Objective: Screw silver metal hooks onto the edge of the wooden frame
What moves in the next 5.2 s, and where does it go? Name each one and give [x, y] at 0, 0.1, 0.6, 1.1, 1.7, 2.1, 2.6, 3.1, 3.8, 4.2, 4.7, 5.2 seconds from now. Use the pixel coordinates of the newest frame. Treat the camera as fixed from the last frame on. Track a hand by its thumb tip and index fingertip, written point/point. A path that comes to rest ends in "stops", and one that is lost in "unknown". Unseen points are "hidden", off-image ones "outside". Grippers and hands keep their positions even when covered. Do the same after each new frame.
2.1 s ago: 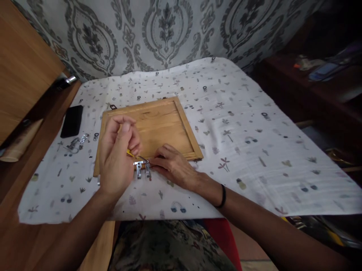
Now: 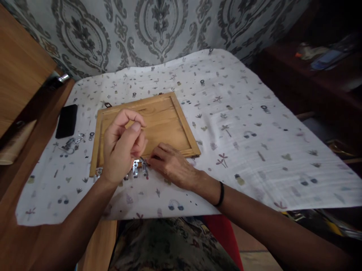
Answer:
yellow-handled screwdriver: [140, 157] [140, 158] hidden hidden [131, 155] [139, 160] [141, 160] [135, 163] hidden hidden hidden [125, 159]
left hand: [147, 118]/[144, 130] [144, 119]/[142, 131] [144, 130]/[145, 138] [146, 134]/[147, 138] [130, 116]/[131, 126] [142, 120]/[144, 129] [143, 114]/[144, 128] [142, 115]/[145, 132] [132, 111]/[141, 128] [128, 110]/[139, 127] [120, 107]/[131, 127] [118, 117]/[128, 136]
right hand: [150, 163]/[149, 165] [150, 164]/[149, 164] [145, 165]/[148, 165] stops

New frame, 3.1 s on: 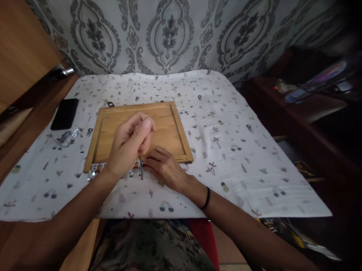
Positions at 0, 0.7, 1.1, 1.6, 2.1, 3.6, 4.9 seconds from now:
yellow-handled screwdriver: [140, 159] hidden hidden hidden [133, 154] [146, 154] [136, 152]
left hand: [154, 117]/[151, 133] [145, 113]/[149, 128] [140, 112]/[146, 128] [137, 108]/[142, 126] [132, 116]/[138, 134] [148, 113]/[147, 128] [140, 114]/[143, 131]

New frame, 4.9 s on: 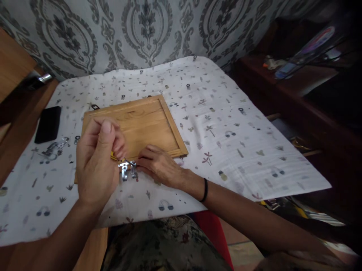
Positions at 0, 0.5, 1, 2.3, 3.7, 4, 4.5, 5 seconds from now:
yellow-handled screwdriver: [115, 158] [130, 160] [129, 158] [127, 161] [101, 150] [103, 149] [129, 158] [120, 155]
left hand: [114, 114]/[119, 133] [129, 117]/[134, 137] [120, 112]/[127, 134] [115, 116]/[123, 137] [95, 114]/[107, 137] [94, 112]/[110, 137] [111, 117]/[118, 139] [123, 132]/[132, 147]

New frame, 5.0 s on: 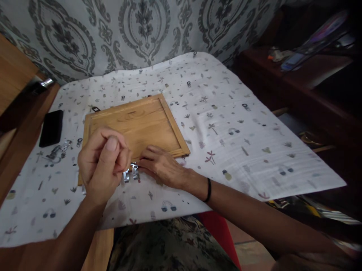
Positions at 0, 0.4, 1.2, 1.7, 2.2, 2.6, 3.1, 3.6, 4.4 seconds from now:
yellow-handled screwdriver: [118, 159] [110, 157] [128, 162] [127, 163] [118, 154] [126, 163] [121, 170] [123, 168] [112, 157]
left hand: [120, 135]/[129, 150] [118, 132]/[124, 143] [126, 126]/[130, 141] [116, 120]/[122, 135] [112, 118]/[120, 128] [125, 119]/[132, 138] [108, 128]/[116, 148] [107, 128]/[117, 147] [117, 128]/[125, 130]

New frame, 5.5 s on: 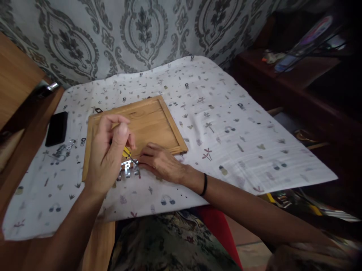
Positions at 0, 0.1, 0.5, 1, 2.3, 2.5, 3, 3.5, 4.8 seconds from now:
yellow-handled screwdriver: [126, 152] [123, 157] [132, 157] [124, 152] [128, 157] [128, 156] [132, 156] hidden [105, 143]
left hand: [129, 129]/[138, 144] [129, 129]/[140, 146] [122, 115]/[131, 135] [121, 119]/[127, 130] [113, 118]/[120, 139] [114, 117]/[119, 138] [117, 120]/[123, 140] [131, 130]/[136, 143] [104, 118]/[109, 129]

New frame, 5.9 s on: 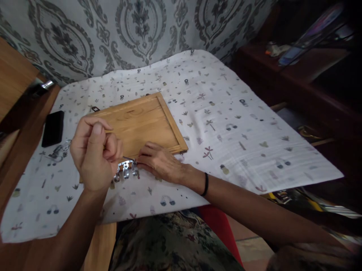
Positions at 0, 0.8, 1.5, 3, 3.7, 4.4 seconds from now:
left hand: [108, 119]/[111, 133] [113, 124]/[120, 129] [104, 129]/[109, 135] [119, 135]/[124, 135] [105, 109]/[116, 125] [110, 120]/[115, 132]

